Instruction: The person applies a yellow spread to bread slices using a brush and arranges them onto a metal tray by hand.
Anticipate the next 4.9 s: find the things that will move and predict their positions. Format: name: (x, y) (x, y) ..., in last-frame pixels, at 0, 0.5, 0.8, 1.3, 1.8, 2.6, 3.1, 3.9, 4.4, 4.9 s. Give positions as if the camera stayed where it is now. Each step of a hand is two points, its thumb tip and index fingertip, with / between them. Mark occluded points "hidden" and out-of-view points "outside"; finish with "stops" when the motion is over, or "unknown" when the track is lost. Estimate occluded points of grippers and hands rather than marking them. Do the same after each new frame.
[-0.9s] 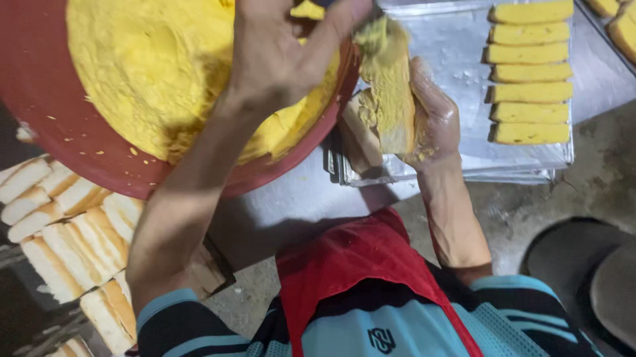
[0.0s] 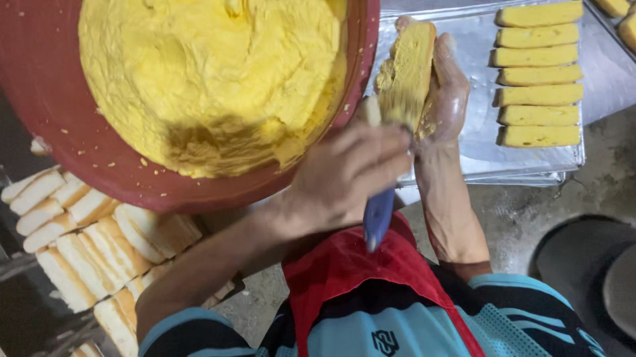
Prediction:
blue-handled brush: (388, 169) (388, 180) (384, 29) (374, 117) (298, 106) (189, 122) (257, 91) (347, 107) (375, 159) (376, 163)
bread slice: (409, 74) (417, 81) (416, 104) (453, 111) (540, 145) (530, 154) stops
bread slice: hidden hidden hidden hidden (399, 113) (399, 113) (409, 103) (377, 99) (386, 86) (356, 114)
left hand: (400, 182)/(406, 157) (408, 161)/(411, 149) (418, 35)/(403, 36) (402, 129)/(401, 120) (328, 112)/(323, 102) (210, 120)/(203, 117) (269, 91)/(268, 103) (355, 106)/(354, 81) (375, 141)/(386, 135) unknown
right hand: (452, 34)/(408, 22) (452, 41)/(402, 30) (478, 45)/(395, 41) (450, 114)/(441, 72) (528, 165)/(535, 129) (467, 129)/(494, 106) (419, 105)/(423, 83) (419, 78)/(391, 58) (419, 73)/(398, 50) (403, 85)/(377, 58)

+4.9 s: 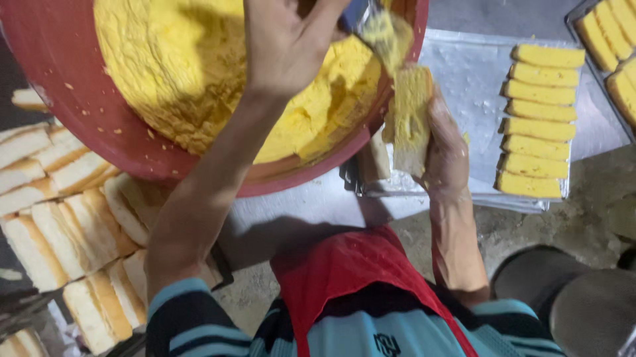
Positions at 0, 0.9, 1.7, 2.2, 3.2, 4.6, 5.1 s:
blue-handled brush: (420, 169) (419, 177) (398, 33) (341, 32) (422, 161) hidden (433, 200)
bread slice: (411, 119) (453, 87) (430, 96) (440, 111) (453, 110) (467, 104) (478, 112)
right hand: (442, 99)/(414, 70) (476, 82)/(447, 66) (456, 84)/(422, 65) (495, 97)/(442, 87) (474, 83)/(439, 62) (475, 89)/(441, 77) (478, 86)/(456, 63)

